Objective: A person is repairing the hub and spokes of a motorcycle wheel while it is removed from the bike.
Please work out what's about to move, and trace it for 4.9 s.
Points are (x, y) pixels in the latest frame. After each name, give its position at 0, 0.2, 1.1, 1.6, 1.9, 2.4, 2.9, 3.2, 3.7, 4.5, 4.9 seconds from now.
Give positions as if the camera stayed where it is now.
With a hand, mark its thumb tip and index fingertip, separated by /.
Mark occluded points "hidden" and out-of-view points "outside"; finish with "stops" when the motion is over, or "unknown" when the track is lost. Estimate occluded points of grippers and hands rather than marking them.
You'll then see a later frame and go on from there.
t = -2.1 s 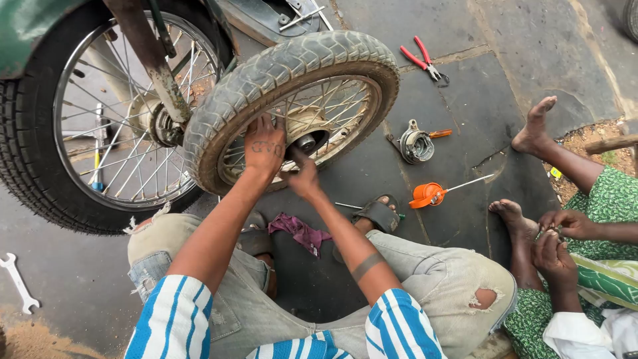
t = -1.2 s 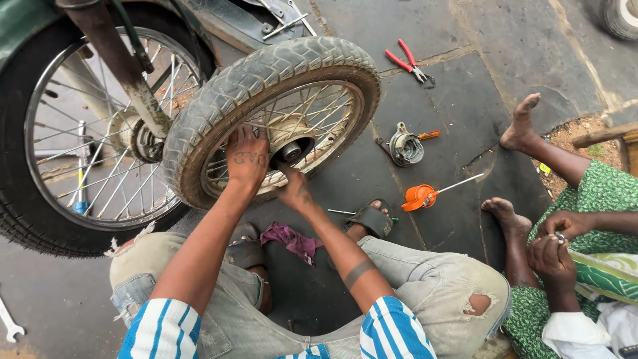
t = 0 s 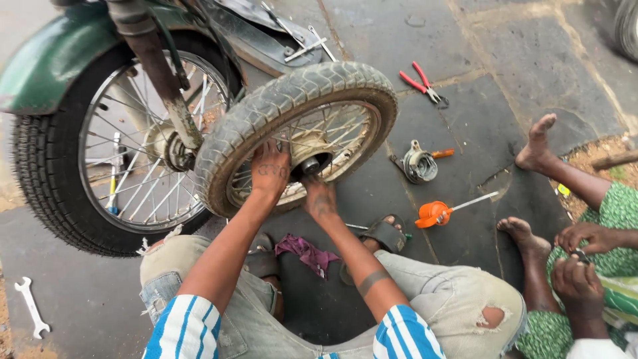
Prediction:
spoked motorcycle wheel with dusty worn tire: (298, 140) (302, 141) (284, 145) (247, 159) (241, 163) (227, 164) (215, 157) (212, 175) (237, 160) (243, 136) (231, 153)
left hand: (280, 158)/(279, 139) (283, 158)/(282, 138) (264, 174)/(262, 157) (242, 199)/(229, 183) (251, 212)/(225, 190) (226, 208)/(213, 194) (226, 207)/(185, 182) (238, 226)/(211, 219) (299, 272)/(268, 250) (247, 265)/(211, 229) (285, 334)/(256, 265)
right hand: (302, 190)/(304, 171) (316, 184)/(309, 167) (286, 205)/(286, 182) (265, 216)/(263, 192) (264, 219)/(260, 194) (264, 213)/(255, 195) (255, 208)/(241, 186) (260, 218)/(249, 193) (263, 228)/(256, 194) (265, 213)/(260, 180) (258, 216)/(253, 185)

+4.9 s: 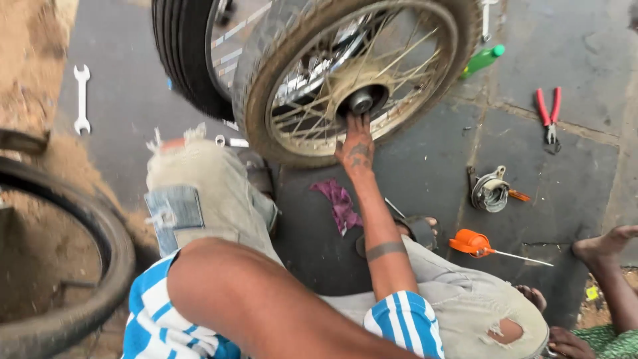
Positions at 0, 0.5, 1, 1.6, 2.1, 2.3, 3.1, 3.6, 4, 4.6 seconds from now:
left hand: (484, 232)/(494, 162) (337, 45)/outside (356, 80)/(375, 53) (348, 100)/(366, 80) (349, 95)/(369, 82) (346, 94)/(371, 80) (346, 95)/(374, 78) stops
right hand: (339, 142)/(354, 113) (323, 134)/(344, 114) (331, 138)/(338, 118) (342, 148)/(348, 121) (351, 153)/(352, 122) (334, 147)/(342, 119) (339, 152)/(348, 121) (359, 149)/(355, 122) (350, 147)/(352, 116) (345, 143)/(346, 121)

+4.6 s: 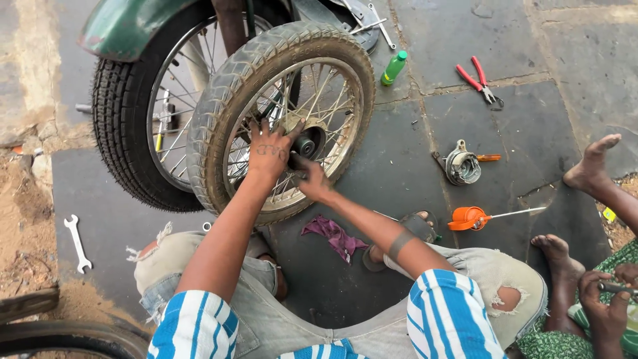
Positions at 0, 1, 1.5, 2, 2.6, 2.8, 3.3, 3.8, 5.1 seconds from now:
spoked motorcycle wheel with dusty worn tire: (282, 123) (284, 123) (282, 122) (285, 126) (279, 126) (280, 138) (280, 139) (275, 143) (270, 129)
left hand: (284, 143)/(303, 119) (285, 143)/(304, 119) (283, 143)/(302, 118) (297, 159)/(269, 135) (262, 164)/(241, 181) (261, 160)/(260, 162) (272, 157)/(276, 161) (306, 142)/(282, 136) (281, 152)/(247, 123)
right hand: (309, 178)/(301, 159) (309, 186)/(298, 160) (310, 176)/(300, 157) (318, 173)/(308, 156) (306, 178)/(294, 160) (308, 181)/(299, 166) (307, 179)/(300, 164) (276, 184)/(282, 173) (313, 179)/(297, 160)

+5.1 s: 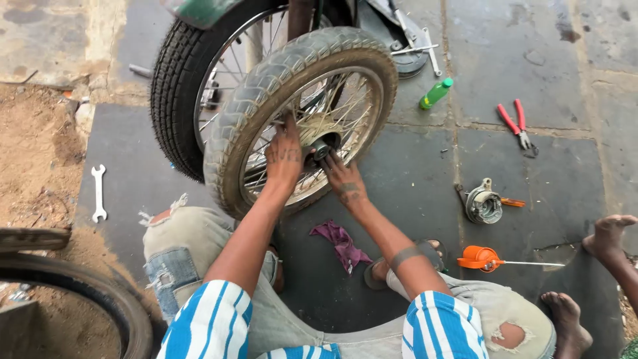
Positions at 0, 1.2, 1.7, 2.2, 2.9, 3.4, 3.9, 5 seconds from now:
left hand: (309, 148)/(284, 114) (305, 153)/(302, 127) (303, 148)/(305, 123) (303, 146)/(305, 127) (309, 149)/(306, 127) (306, 148)/(305, 127) (305, 147)/(303, 127) (311, 148)/(310, 127)
right hand: (330, 182)/(319, 160) (320, 190)/(319, 159) (334, 181)/(327, 155) (313, 181)/(317, 154) (324, 179)/(316, 153) (311, 183)/(315, 152) (325, 183)/(323, 151) (331, 179)/(326, 154)

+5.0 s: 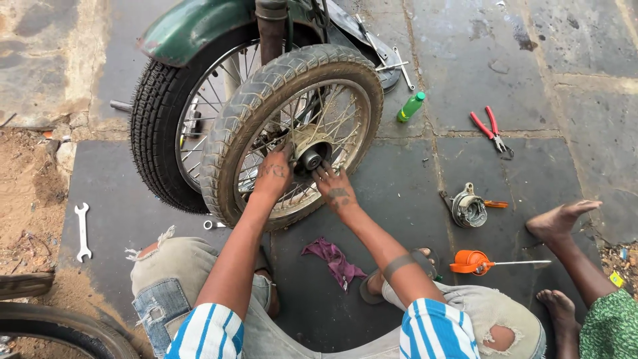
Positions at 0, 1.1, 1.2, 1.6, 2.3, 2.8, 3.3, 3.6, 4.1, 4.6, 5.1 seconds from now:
right hand: (317, 192)/(310, 168) (312, 191)/(306, 165) (314, 190)/(305, 166) (310, 190)/(300, 164) (305, 190)/(298, 163) (304, 190)/(300, 163) (317, 192)/(307, 168) (312, 192)/(303, 165) (311, 196)/(303, 162) (295, 190)/(295, 160) (311, 192)/(305, 164)

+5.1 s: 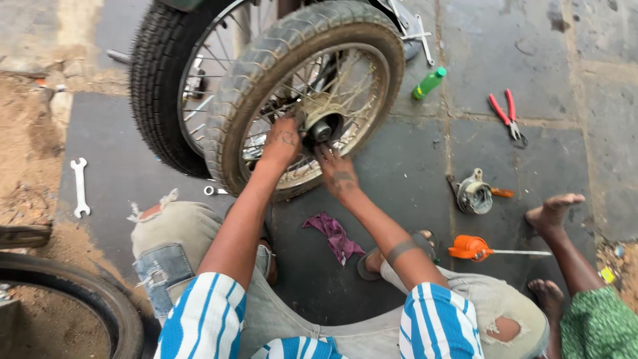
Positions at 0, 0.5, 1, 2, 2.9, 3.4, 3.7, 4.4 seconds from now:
right hand: (320, 168)/(317, 139) (312, 175)/(307, 140) (317, 178)/(313, 142) (315, 177)/(311, 140) (306, 166)/(310, 136) (323, 167)/(319, 135) (319, 170)/(314, 138) (310, 168)/(312, 135)

